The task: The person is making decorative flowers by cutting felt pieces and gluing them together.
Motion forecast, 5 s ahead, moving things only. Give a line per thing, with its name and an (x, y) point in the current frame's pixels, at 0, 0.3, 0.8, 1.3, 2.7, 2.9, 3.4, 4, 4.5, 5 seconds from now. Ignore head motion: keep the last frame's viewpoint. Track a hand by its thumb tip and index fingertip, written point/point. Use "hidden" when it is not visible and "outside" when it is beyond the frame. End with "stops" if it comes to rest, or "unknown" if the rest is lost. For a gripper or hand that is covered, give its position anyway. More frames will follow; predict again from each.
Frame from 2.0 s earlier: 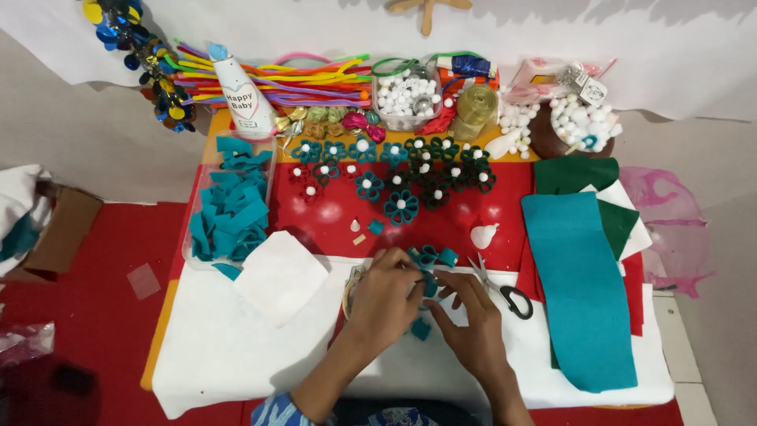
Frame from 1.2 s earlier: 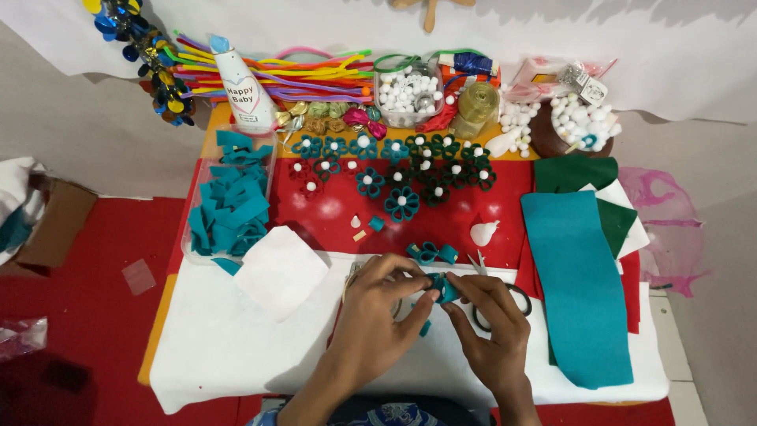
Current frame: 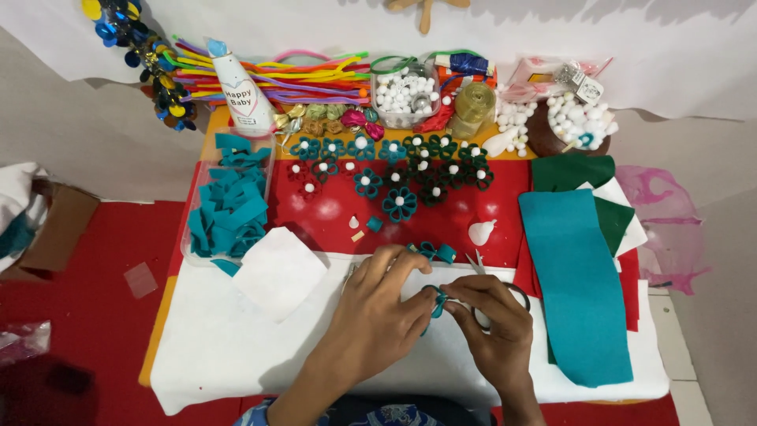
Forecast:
teal felt double-loop petal: (436, 301) (433, 298) (457, 298) (452, 293) (441, 298) (442, 297) (442, 293) (431, 282) stops
small white glue bottle: (480, 232) (480, 232) (480, 232) (480, 232) (480, 232) (480, 232) (480, 232) (480, 232) (481, 234) (489, 269)
left hand: (429, 297)/(424, 298) (425, 294)/(419, 303) (440, 313)/(431, 298) (442, 312)/(435, 295) (442, 314)/(438, 282) (443, 315)/(433, 278) (439, 311)/(428, 294) (424, 296)/(416, 280) (419, 294)/(411, 281) (417, 292)/(409, 276)
right hand: (443, 305)/(444, 286) (441, 304)/(442, 288) (469, 308)/(478, 297) (457, 307)/(469, 296) (450, 314)/(457, 282) (449, 314)/(457, 291) (446, 313)/(457, 289) (495, 281)/(497, 267) (474, 236)/(486, 232) (501, 269)/(496, 251)

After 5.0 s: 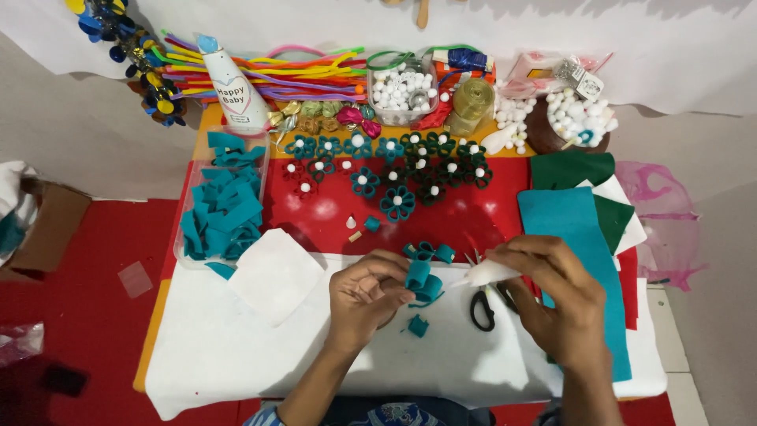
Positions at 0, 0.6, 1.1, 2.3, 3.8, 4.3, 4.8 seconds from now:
teal felt double-loop petal: (423, 282) (431, 290) (434, 296) (426, 289) (413, 250) (420, 256) (429, 277)
small white glue bottle: (488, 272) (474, 272) (477, 280) (475, 232) stops
black-handled scissors: (490, 293) (490, 293) (490, 293) (490, 293) (464, 337) stops
left hand: (415, 295)/(407, 279) (422, 305)/(415, 287) (427, 309)/(419, 290) (421, 299)/(413, 281) (412, 268)/(399, 255) (419, 272)/(407, 261) (425, 295)/(411, 287)
right hand: (500, 271)/(495, 253) (504, 270)/(485, 250) (516, 271)/(490, 253) (469, 241)/(484, 226) (471, 365)/(471, 347) (456, 361)/(470, 346) (452, 363)/(473, 347)

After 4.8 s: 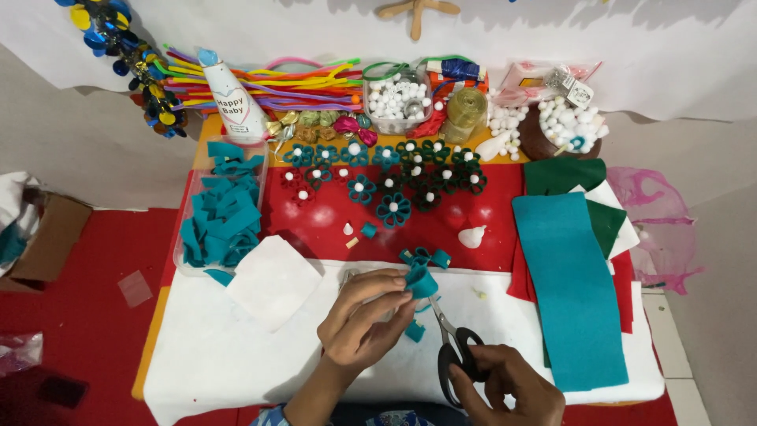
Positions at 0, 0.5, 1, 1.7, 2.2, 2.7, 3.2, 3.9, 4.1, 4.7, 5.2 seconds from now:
teal felt double-loop petal: (421, 283) (423, 288) (428, 303) (395, 282) (413, 286) (428, 307) stops
black-handled scissors: (451, 340) (449, 344) (449, 348) (468, 323) (463, 324) (457, 327) stops
left hand: (418, 301)/(403, 293) (420, 314)/(392, 299) (416, 312)/(386, 309) (379, 282)/(367, 276) (398, 291)/(397, 269) (406, 304)/(423, 281) (430, 322)/(422, 301) (434, 311)/(427, 294) (437, 312)/(429, 291) (437, 311)/(433, 293) (429, 307)/(420, 293)
right hand: (447, 369)/(467, 353) (444, 372)/(469, 357) (443, 374)/(472, 357) (470, 350)/(488, 330) (454, 335)/(462, 304) (428, 327)/(437, 289) (440, 329)/(439, 291) (441, 314)/(441, 304) (441, 315)/(448, 305) (440, 314)/(446, 311) (428, 339)/(433, 281)

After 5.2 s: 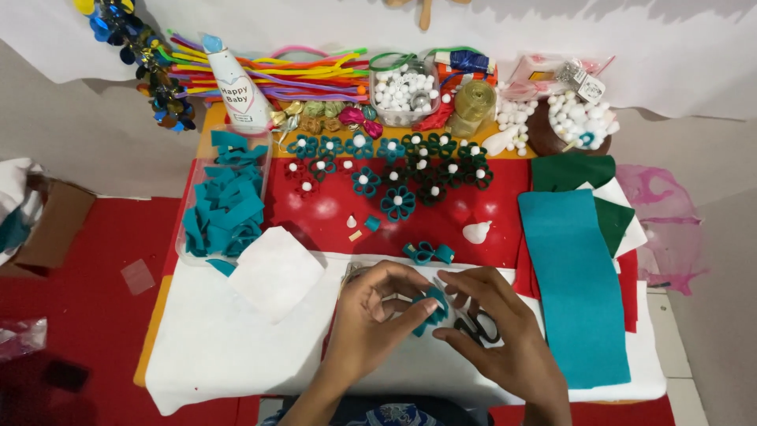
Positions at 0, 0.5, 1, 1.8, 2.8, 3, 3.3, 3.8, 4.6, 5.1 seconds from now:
teal felt double-loop petal: (433, 308) (447, 303) (442, 308) (441, 300) (415, 291) stops
teal felt petal: (409, 250) (409, 250) (409, 250) (409, 250) (409, 250) (411, 257) (385, 245) (361, 249) stops
left hand: (435, 302)/(426, 288) (430, 311)/(433, 284) (435, 318)/(434, 286) (433, 306)/(434, 280) (401, 270)/(415, 244) (402, 263)/(412, 255) (378, 255)/(384, 242) (412, 267)/(416, 250) (401, 287)/(400, 275) (402, 299)/(407, 276)
right hand: (433, 334)/(439, 276) (432, 330)/(447, 281) (443, 323)/(442, 284) (439, 314)/(443, 287) (454, 287)/(453, 269) (456, 271)/(458, 256) (435, 268)/(434, 251) (433, 273)/(440, 267) (438, 262)/(440, 263) (428, 307)/(428, 282)

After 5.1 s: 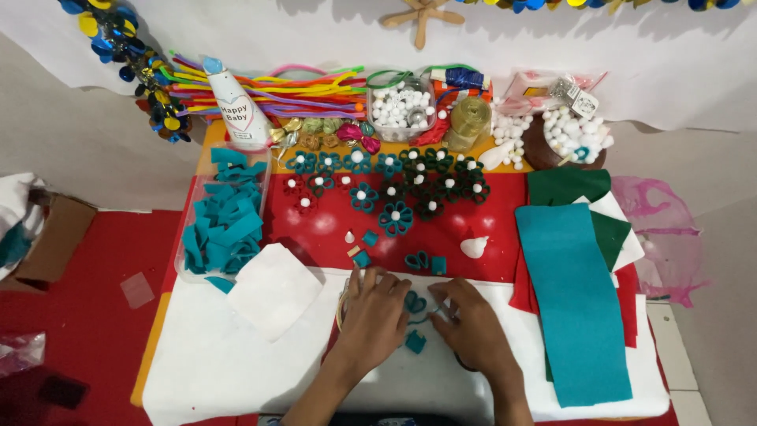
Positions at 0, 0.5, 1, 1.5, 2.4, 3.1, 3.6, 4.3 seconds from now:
teal felt petal: (438, 265) (438, 265) (436, 258) (435, 262) (405, 312) hidden hidden (403, 302)
left hand: (403, 309)/(408, 286) (410, 300)/(409, 280) (408, 346)/(400, 289) (378, 330)/(368, 291) (394, 312)/(412, 294) (400, 301)/(408, 261) (400, 300)/(408, 262) (395, 309)/(403, 295)
right hand: (430, 317)/(429, 292) (426, 296)/(419, 279) (438, 272)/(446, 250) (441, 277)/(441, 265) (412, 314)/(414, 306) (470, 305)/(480, 298) (448, 311)/(454, 293) (472, 266)/(476, 254)

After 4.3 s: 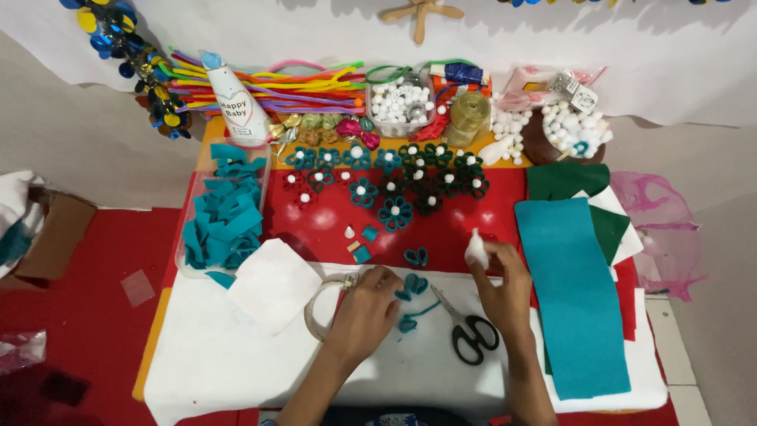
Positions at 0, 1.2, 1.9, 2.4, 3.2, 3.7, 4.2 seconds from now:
small white glue bottle: (477, 252) (433, 304) (433, 304) (432, 305) (436, 304) (434, 304) (445, 299)
left hand: (394, 302)/(402, 288) (389, 297)/(391, 296) stops
right hand: (471, 259)/(475, 247) (441, 314)/(440, 297) (442, 313)/(442, 301) (444, 313)/(443, 300) (449, 310)/(447, 301) (447, 310)/(443, 301) (452, 310)/(450, 298)

